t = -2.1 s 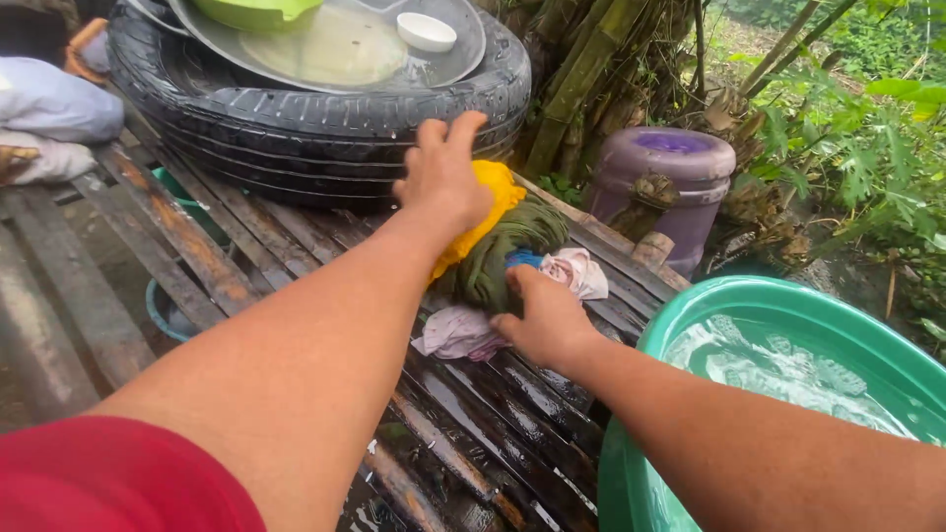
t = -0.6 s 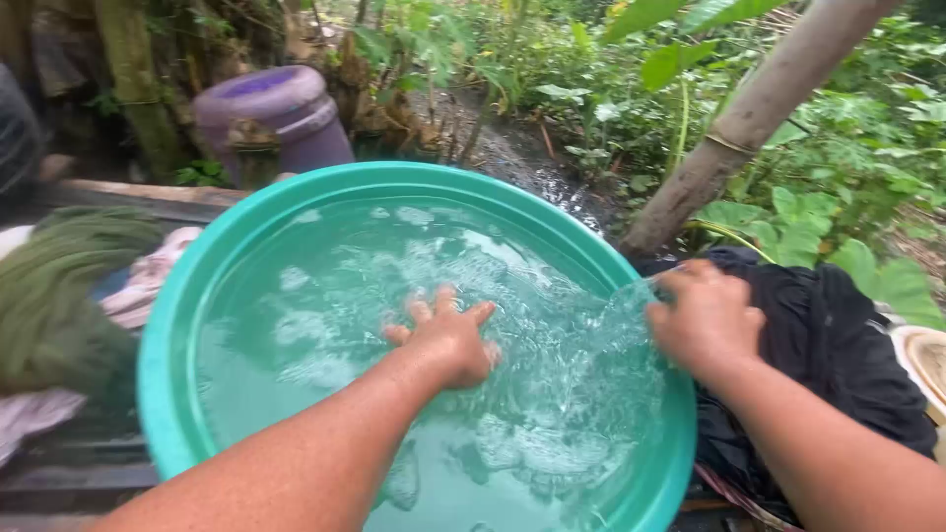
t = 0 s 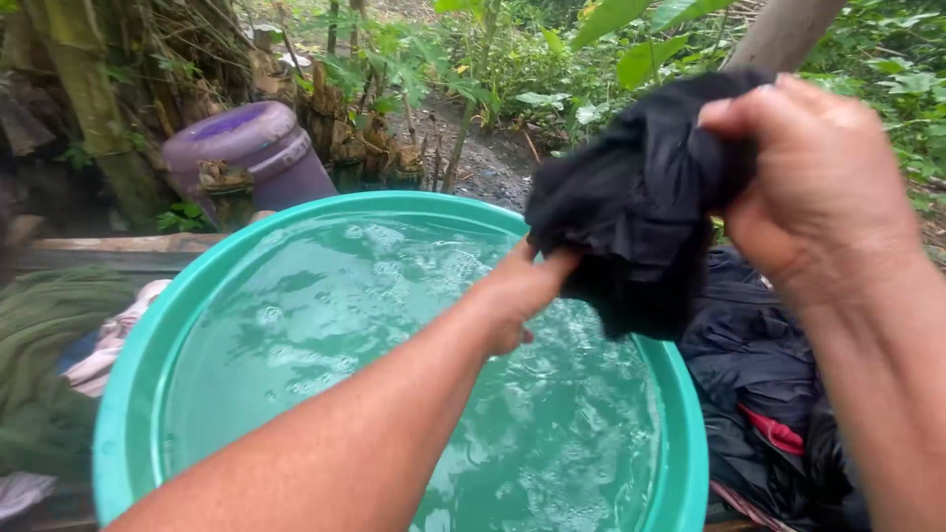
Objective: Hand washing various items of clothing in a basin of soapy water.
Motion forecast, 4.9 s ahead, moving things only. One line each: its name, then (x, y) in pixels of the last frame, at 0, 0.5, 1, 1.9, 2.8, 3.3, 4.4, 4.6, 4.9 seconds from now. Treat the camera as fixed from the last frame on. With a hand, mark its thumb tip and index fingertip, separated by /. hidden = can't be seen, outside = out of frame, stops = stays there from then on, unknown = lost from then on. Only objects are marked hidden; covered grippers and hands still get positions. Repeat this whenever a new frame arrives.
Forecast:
black garment: (643, 199) (465, 300) (397, 276) (455, 314) (453, 326) (456, 331) (502, 384) (494, 390) (451, 378)
left hand: (575, 252)/(553, 231) (427, 318)/(428, 274) (439, 226)/(476, 248) (436, 255)/(479, 287) (421, 250)/(445, 267) (398, 383)/(404, 344) (450, 366)/(456, 345) (428, 408)/(427, 358) (422, 258)/(437, 255)
right hand: (718, 120)/(726, 108) (512, 358)/(531, 307) (442, 278)/(435, 262) (451, 265)/(455, 266) (497, 270)/(520, 267) (450, 390)/(465, 386) (478, 360)/(476, 344) (515, 391)/(505, 380) (478, 340)/(487, 351)

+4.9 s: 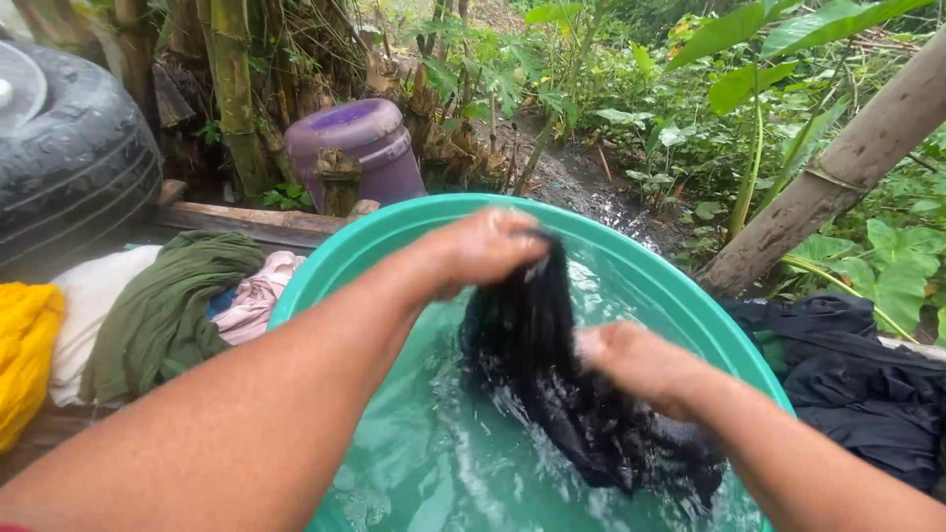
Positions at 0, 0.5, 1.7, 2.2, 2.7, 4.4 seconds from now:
black garment: (562, 377) (536, 374) (554, 347) (556, 358) (570, 405) (587, 269)
left hand: (539, 255)/(548, 253) (498, 205)/(507, 196) (522, 299)/(532, 314) (517, 306)/(507, 316) (536, 313)/(510, 290) (601, 109)/(626, 75)
right hand: (577, 343)/(580, 356) (634, 240)/(642, 228) (590, 326)/(570, 338) (627, 351)/(641, 316) (593, 282)/(599, 282) outside

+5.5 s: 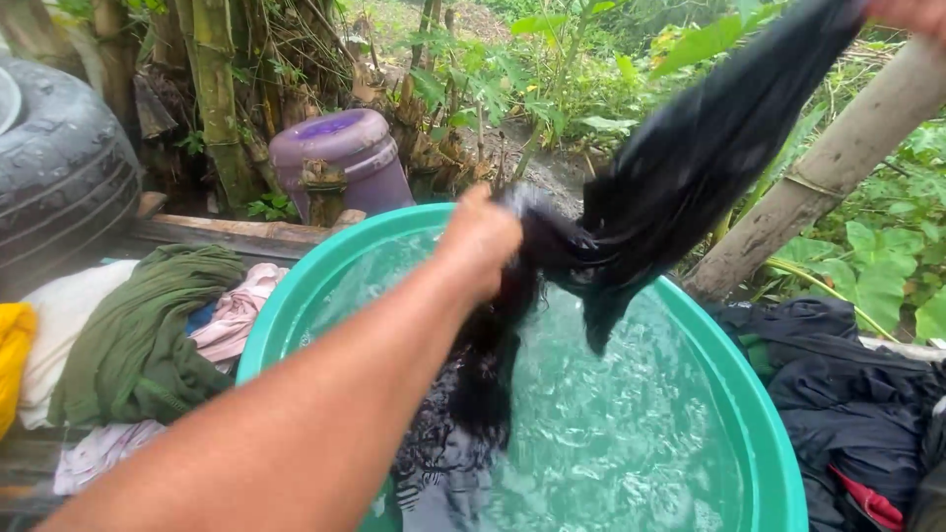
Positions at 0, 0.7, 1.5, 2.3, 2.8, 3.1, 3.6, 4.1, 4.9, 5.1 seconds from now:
black garment: (591, 244) (630, 222) (599, 220) (555, 237) (591, 251) (597, 225) (471, 371) (599, 377) (310, 168) (183, 178)
left hand: (502, 203)/(502, 194) (540, 262)/(519, 256) (615, 127)/(617, 97) (516, 154)/(546, 172) (540, 168)/(563, 184) (521, 171)/(549, 183) (602, 192)/(605, 222) (677, 332)/(645, 331) (210, 145)/(213, 135) (48, 177)/(7, 159)
right hand: outside/(888, 48) (658, 203)/(645, 193) (667, 272)/(571, 271) (645, 235)/(625, 230) (646, 211)/(629, 197) (634, 184)/(668, 106) (505, 337)/(511, 323) (502, 386)/(484, 366) (323, 120)/(333, 127) (138, 125)/(189, 81)

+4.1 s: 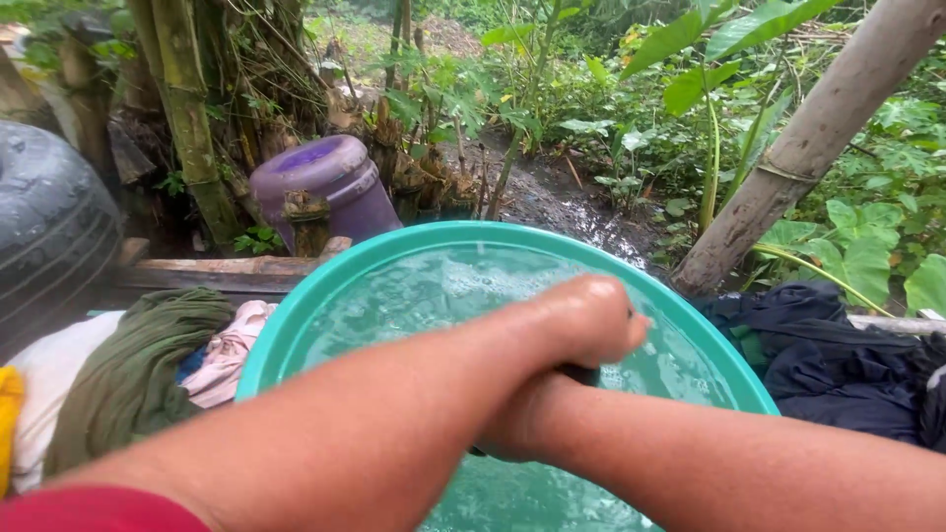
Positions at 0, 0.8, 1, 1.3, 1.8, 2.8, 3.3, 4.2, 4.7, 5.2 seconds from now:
black garment: (576, 375) (234, 199) (83, 223) (35, 356) stops
black garment: hidden hidden hidden hidden hidden (801, 311) (673, 193) (488, 371) (514, 324) (502, 383)
left hand: (643, 324)/(614, 326) (137, 177)/(144, 166) outside (33, 383)/outside (303, 269)/(258, 195) (653, 354)/(652, 314) (671, 242)/(615, 200) (513, 369)/(505, 354) (498, 242)/(516, 250) (466, 279)/(508, 310)
right hand: (469, 395)/(450, 376) (262, 142)/(279, 148) (66, 162)/(124, 113) (124, 400)/(97, 351) (324, 283)/(319, 222) (781, 338)/(808, 312) (722, 80)/(731, 70) (559, 381)/(567, 369) (552, 259)/(578, 279) (502, 305)/(507, 320)

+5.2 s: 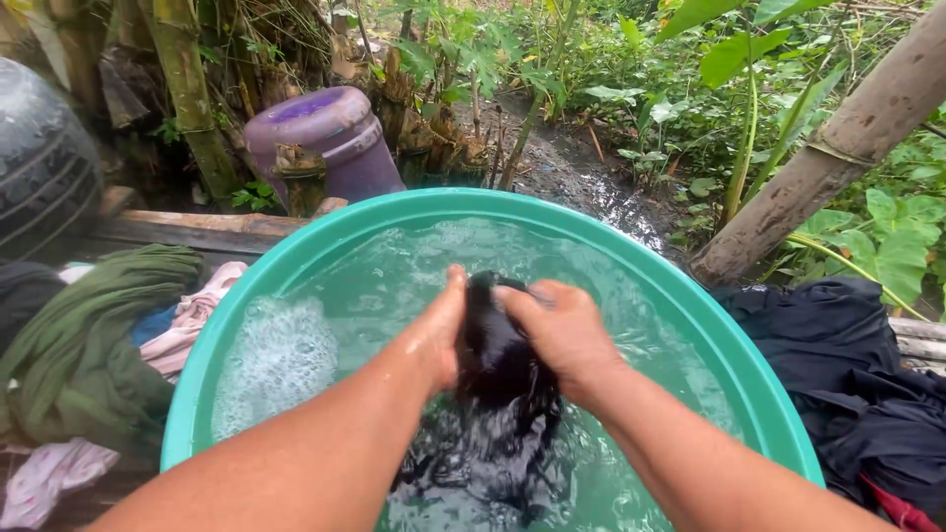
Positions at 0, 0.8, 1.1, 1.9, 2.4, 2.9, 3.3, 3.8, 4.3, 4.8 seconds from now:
black garment: (495, 384) (521, 438) (544, 404) (511, 433) (518, 389) (543, 433) (524, 379) (487, 413) (522, 365) (521, 334)
left hand: (463, 266)/(508, 303) (487, 278)/(517, 305) (491, 253)/(491, 251) (505, 298)/(525, 317) (451, 234)/(450, 231) (535, 286)/(557, 304) (434, 209)/(431, 218) (472, 301)/(508, 307) (483, 241)/(505, 268) (506, 377)/(506, 334)
right hand: (500, 299)/(505, 316) (470, 289)/(472, 296) (622, 275)/(628, 267) (521, 299)/(534, 302) (611, 302)/(609, 311) (503, 263)/(520, 287) (615, 285)/(646, 267) (444, 307)/(463, 319) (605, 295)/(617, 317) (526, 389)/(556, 338)

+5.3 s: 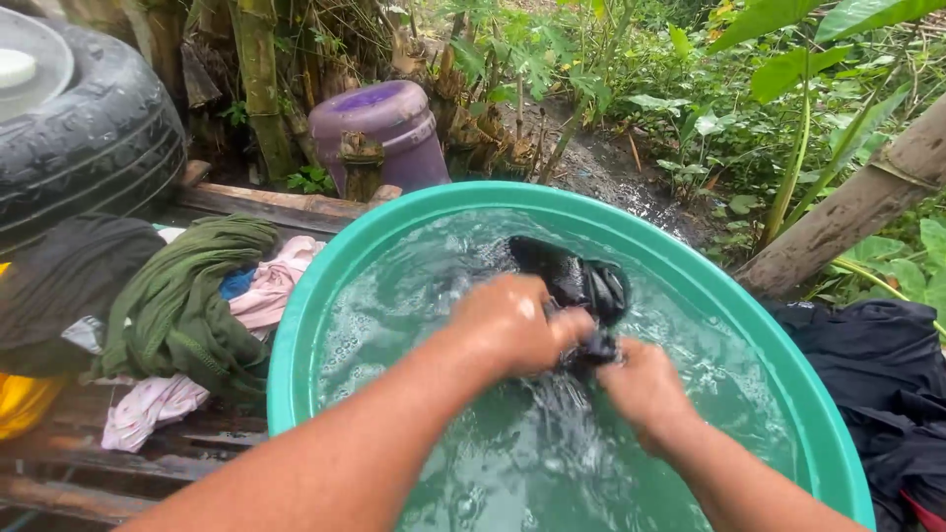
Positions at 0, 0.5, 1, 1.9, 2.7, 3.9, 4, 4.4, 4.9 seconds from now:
black garment: (569, 318) (624, 283) (584, 354) (599, 330) (588, 370) (596, 378) (588, 402) (542, 377) (559, 417)
left hand: (541, 325)/(522, 314) (596, 332)/(569, 315) (521, 237)/(512, 246) (576, 222)/(567, 192) (544, 322)/(547, 306) (532, 269)/(531, 260) (526, 311)/(522, 296) (508, 247)/(527, 257) (562, 258)/(589, 271)
right hand: (600, 371)/(594, 347) (716, 150)/(705, 161) (663, 310)/(674, 289) (643, 191)/(630, 202) (645, 382)/(629, 319) (689, 295)/(682, 279) (636, 335)/(641, 312) (561, 252)/(556, 251) (513, 252)/(535, 276)

